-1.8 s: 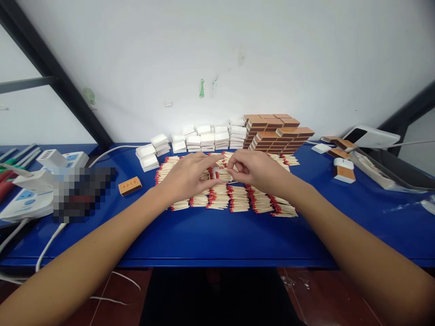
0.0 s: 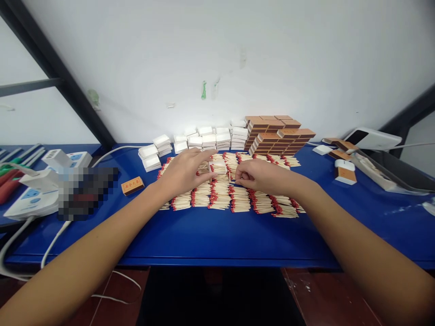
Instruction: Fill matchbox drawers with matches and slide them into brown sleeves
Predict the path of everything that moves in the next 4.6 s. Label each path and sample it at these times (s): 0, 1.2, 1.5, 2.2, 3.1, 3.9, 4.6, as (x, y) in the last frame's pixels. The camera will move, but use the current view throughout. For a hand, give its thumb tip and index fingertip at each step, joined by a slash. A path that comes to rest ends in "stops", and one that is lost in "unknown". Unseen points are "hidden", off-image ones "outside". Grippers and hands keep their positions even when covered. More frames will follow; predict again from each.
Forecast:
white matchbox drawer: (218, 168) (218, 168) (218, 170) (224, 174) (221, 169) stops
left hand: (217, 174)/(219, 153) (216, 174)/(217, 152) (216, 176)/(218, 153) (223, 181)/(227, 158) (219, 177)/(221, 152) stops
right hand: (240, 184)/(244, 186) (244, 180)/(246, 181) (238, 171)/(242, 173) (231, 169)/(234, 173) (234, 172)/(245, 177) (239, 180)/(245, 183) (245, 182)/(247, 185)

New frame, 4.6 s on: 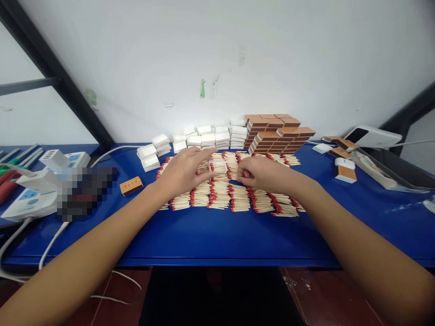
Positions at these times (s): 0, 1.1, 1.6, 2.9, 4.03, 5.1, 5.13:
right hand: (245, 181)/(247, 184) (243, 183)/(246, 184) (239, 182)/(248, 185) (229, 167)/(232, 169) (236, 183)/(245, 184) (229, 173)/(231, 175) (229, 173)/(231, 174)

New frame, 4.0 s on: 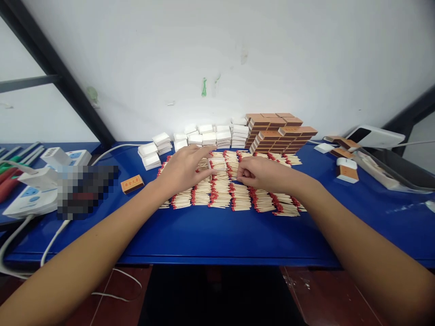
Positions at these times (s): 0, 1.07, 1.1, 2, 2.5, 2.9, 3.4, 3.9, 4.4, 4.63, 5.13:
white matchbox drawer: (217, 164) (224, 170) (224, 170) (223, 169) (224, 170) (226, 173) (218, 163) stops
left hand: (216, 171)/(218, 148) (224, 178)/(225, 154) (224, 177)/(225, 154) (223, 177)/(225, 154) (223, 178)/(226, 154) (224, 180)/(228, 156) (217, 169)/(217, 148) stops
right hand: (237, 183)/(246, 183) (230, 172)/(232, 174) (230, 172)/(232, 173) (229, 173)/(226, 175) (232, 168)/(229, 170) (232, 168)/(232, 170) (242, 175)/(243, 178) (243, 180)/(245, 181) (238, 182)/(244, 181) (240, 180)/(245, 181) (239, 177)/(244, 179)

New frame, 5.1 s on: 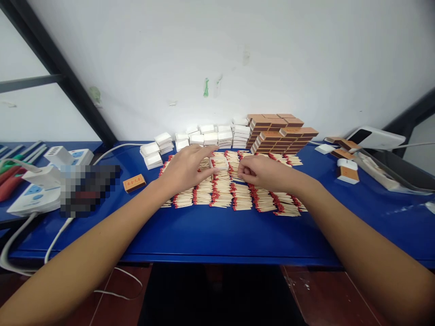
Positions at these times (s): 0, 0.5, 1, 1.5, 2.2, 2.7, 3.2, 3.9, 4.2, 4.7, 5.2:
white matchbox drawer: (220, 164) (220, 164) (220, 164) (223, 166) (220, 165) (220, 165) (220, 165) (221, 165) (227, 172) (225, 169) (225, 167)
left hand: (217, 169)/(219, 148) (217, 170)/(219, 149) (217, 170)/(219, 148) (220, 173)/(224, 151) (218, 171)/(220, 150) (219, 171)/(222, 149) (219, 171)/(222, 149) (218, 172)/(221, 150) (225, 178)/(230, 157) (225, 178)/(229, 154) (222, 174)/(226, 152)
right hand: (241, 177)/(245, 179) (242, 182)/(247, 183) (243, 183)/(246, 185) (242, 172)/(244, 173) (244, 180)/(248, 184) (246, 179)/(247, 181) (244, 180)/(244, 183) (245, 171)/(246, 172) (233, 170)/(235, 172) (232, 170)/(234, 174) (235, 163)/(237, 167)

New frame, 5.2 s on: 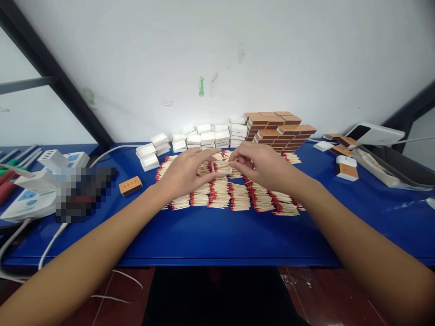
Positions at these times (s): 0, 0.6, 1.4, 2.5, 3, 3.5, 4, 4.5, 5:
right hand: (232, 164)/(234, 167) (240, 179)/(243, 183) (230, 165)/(233, 169) (241, 176)/(241, 182) (242, 173)/(248, 177) (237, 166)/(240, 170) (231, 168)/(233, 171) (238, 174)/(239, 178) (241, 176)/(243, 180)

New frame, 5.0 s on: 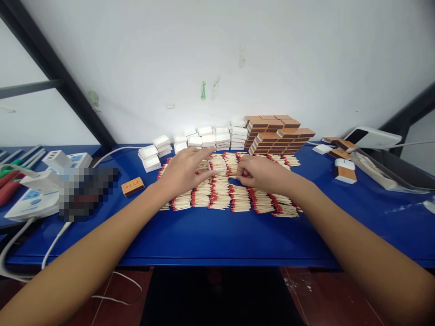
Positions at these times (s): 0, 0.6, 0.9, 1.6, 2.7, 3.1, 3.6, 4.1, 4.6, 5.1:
white matchbox drawer: (217, 166) (217, 165) (218, 166) (224, 173) (219, 167) (218, 166) (218, 167) (224, 174) (220, 167) (218, 166)
left hand: (217, 172)/(218, 150) (216, 172)/(217, 150) (216, 172)/(217, 151) (224, 180)/(225, 157) (217, 173)/(219, 151) (216, 173)/(217, 151) (217, 174)/(218, 151) (224, 181)/(225, 158) (218, 174)/(220, 151) (217, 172)/(219, 150)
right hand: (242, 177)/(244, 181) (241, 178)/(246, 183) (244, 177)/(247, 179) (232, 172)/(233, 174) (242, 178)/(245, 181) (241, 175)/(243, 178) (238, 174)/(243, 177) (231, 168)/(232, 171) (240, 171)/(242, 174) (240, 176)/(237, 180)

